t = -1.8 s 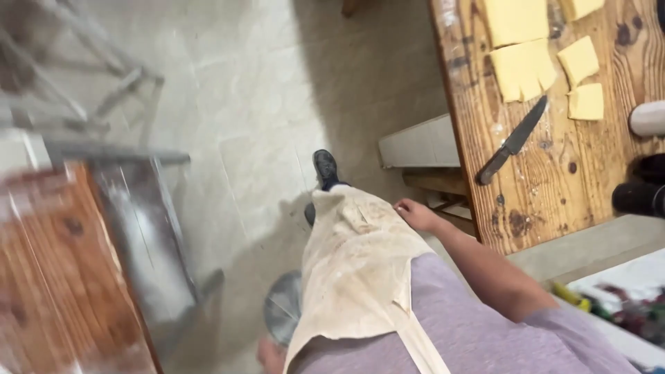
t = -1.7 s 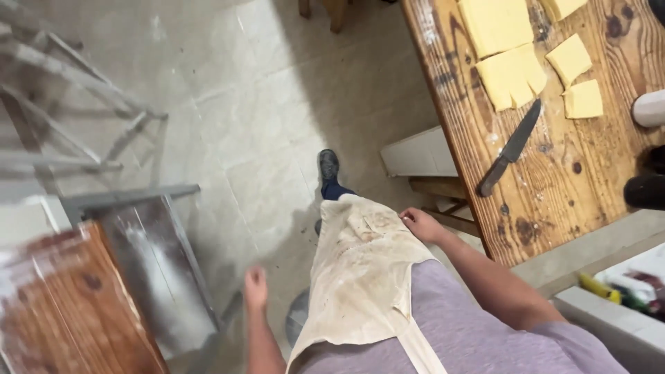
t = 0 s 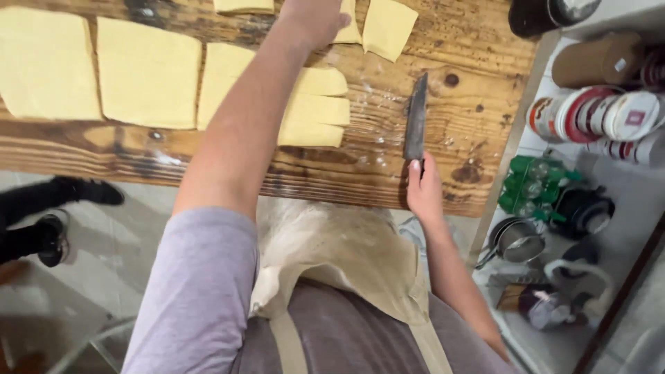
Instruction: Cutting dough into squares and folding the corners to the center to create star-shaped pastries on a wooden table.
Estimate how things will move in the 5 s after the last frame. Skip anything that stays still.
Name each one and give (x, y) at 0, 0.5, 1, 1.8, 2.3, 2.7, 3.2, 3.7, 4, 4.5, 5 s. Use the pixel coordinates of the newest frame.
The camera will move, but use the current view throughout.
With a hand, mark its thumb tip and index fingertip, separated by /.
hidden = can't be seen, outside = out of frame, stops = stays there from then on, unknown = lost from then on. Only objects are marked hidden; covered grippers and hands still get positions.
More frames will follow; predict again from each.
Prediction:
black kitchen knife: (416, 135) (433, 115) (463, 107) (461, 153) (443, 145) (428, 137) (443, 169) (422, 151) (423, 159) (425, 168) (418, 168)
small yellow dough square: hidden (345, 87) (415, 84) (393, 94) (403, 107) (400, 104) (402, 105) (394, 128) (397, 133) (392, 131) (393, 138)
right hand: (416, 162)/(415, 154) (433, 143)/(427, 137) (460, 140)/(460, 146) (465, 178)/(466, 157) (452, 165)/(459, 132) (440, 161)/(438, 126) (462, 190)/(451, 154) (438, 182)/(432, 150) (447, 189)/(435, 158) (439, 200)/(434, 166) (440, 198)/(429, 164)

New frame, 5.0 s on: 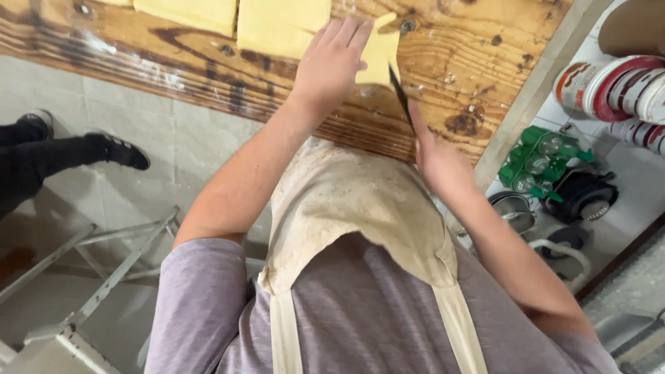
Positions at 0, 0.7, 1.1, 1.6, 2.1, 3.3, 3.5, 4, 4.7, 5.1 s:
black kitchen knife: (403, 104) (402, 93) (413, 117) (419, 104) (410, 60) (451, 64) (451, 64) (451, 64) (446, 83) (426, 88)
small yellow dough square: (374, 54) (372, 54) (376, 56) (415, 4) stops
small yellow dough square: hidden hidden hidden outside outside (372, 68) (379, 65) (358, 77) (374, 64) (375, 63)
left hand: (365, 63)/(371, 19) (373, 92)/(364, 25) (376, 83)/(369, 23) unknown
right hand: (423, 145)/(418, 101) (416, 137)/(415, 98) (434, 156)/(425, 115) (426, 141)/(430, 104) (439, 95)/(411, 67) (383, 87)/(388, 77) (401, 82)/(406, 69) (439, 112)/(467, 88) (436, 125)/(447, 113) (428, 120)/(435, 101)

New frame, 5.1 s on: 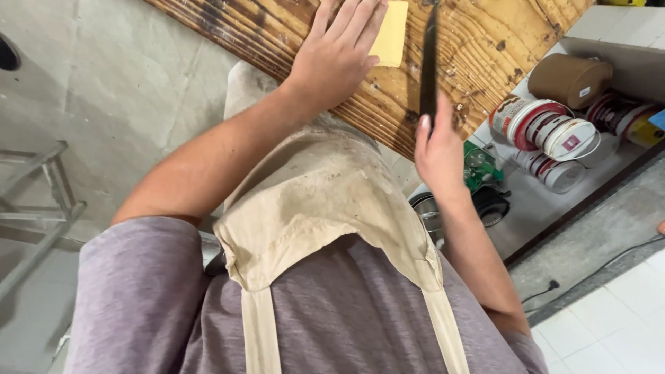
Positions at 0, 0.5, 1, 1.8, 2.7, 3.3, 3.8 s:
black kitchen knife: (429, 78) (398, 81) (417, 119) (406, 65) (424, 142) (425, 91) (412, 79)
small yellow dough square: (384, 34) (382, 33) (373, 54) (384, 29) (394, 73) (398, 37) (398, 38)
left hand: (381, 64)/outside (374, 59)/(383, 5) (353, 73)/(403, 35) (372, 56)/outside (367, 109)/(417, 63) (398, 68)/outside (399, 51)/(419, 4)
right hand: (427, 112)/(435, 95) (404, 126)/(413, 84) (419, 166)/(428, 127) (418, 113)/(420, 73) (447, 192)/(439, 156) (425, 136)/(441, 99) (417, 129)/(429, 91)

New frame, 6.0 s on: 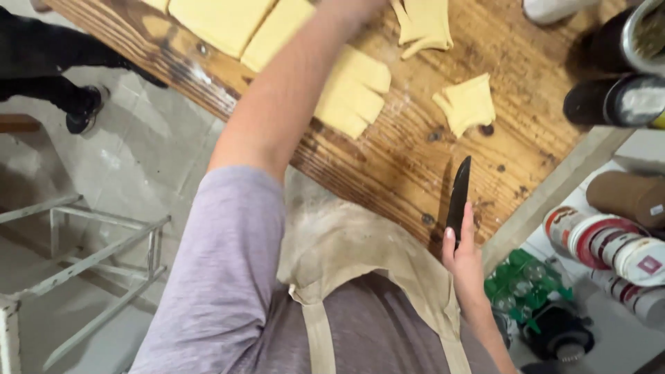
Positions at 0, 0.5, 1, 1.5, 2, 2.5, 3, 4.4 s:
black kitchen knife: (457, 208) (454, 203) (451, 198) (447, 193) (426, 181) (441, 224) (415, 185) (414, 185)
small yellow dough square: hidden outside (413, 137) (416, 148) (416, 150) (407, 159) (404, 153) (401, 149)
right hand: (449, 231)/(469, 204) (433, 194)/(448, 166) unknown

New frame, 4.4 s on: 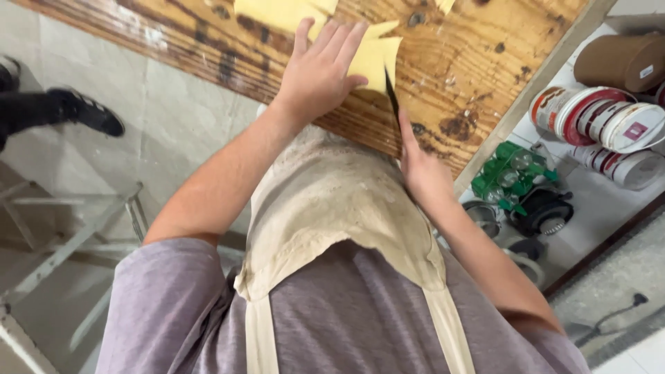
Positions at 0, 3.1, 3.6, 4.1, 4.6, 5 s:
black kitchen knife: (394, 104) hidden (443, 88) (446, 86) (440, 89) (441, 92)
small yellow dough square: (372, 60) (368, 9) outside outside stops
small yellow dough square: outside outside outside outside outside (391, 27)
left hand: (370, 85)/(361, 28) (362, 37)/outside outside unknown

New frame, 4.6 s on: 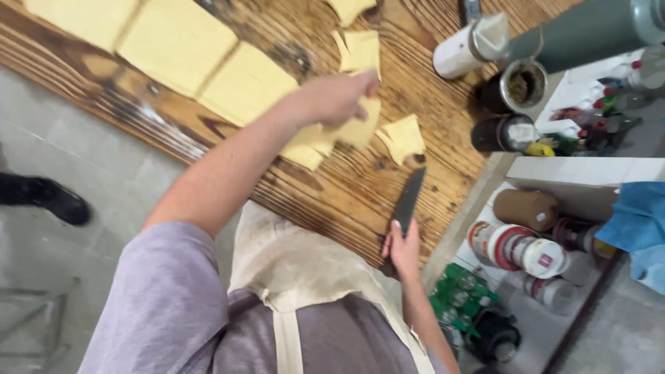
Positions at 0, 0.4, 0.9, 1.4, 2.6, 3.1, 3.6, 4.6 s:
black kitchen knife: (403, 213) (405, 215) (383, 199) (397, 227) (383, 219) (377, 223) (399, 232) (380, 222)
small yellow dough square: (356, 121) (369, 168) (364, 165) (355, 188) stops
left hand: (352, 112)/(361, 88) (375, 179)/(372, 148) (361, 180)/(366, 152) (363, 212)/(362, 167) (360, 213)/(350, 165) (354, 198)/(352, 168) (335, 215)/(361, 176) (355, 209)/(346, 170)
right hand: (398, 221)/(398, 220) (405, 236)/(415, 208) (390, 226)/(394, 195) (408, 257)/(405, 225) (395, 250)/(394, 219) (395, 249)/(388, 218) (396, 254)/(395, 223) (388, 249)/(389, 218)

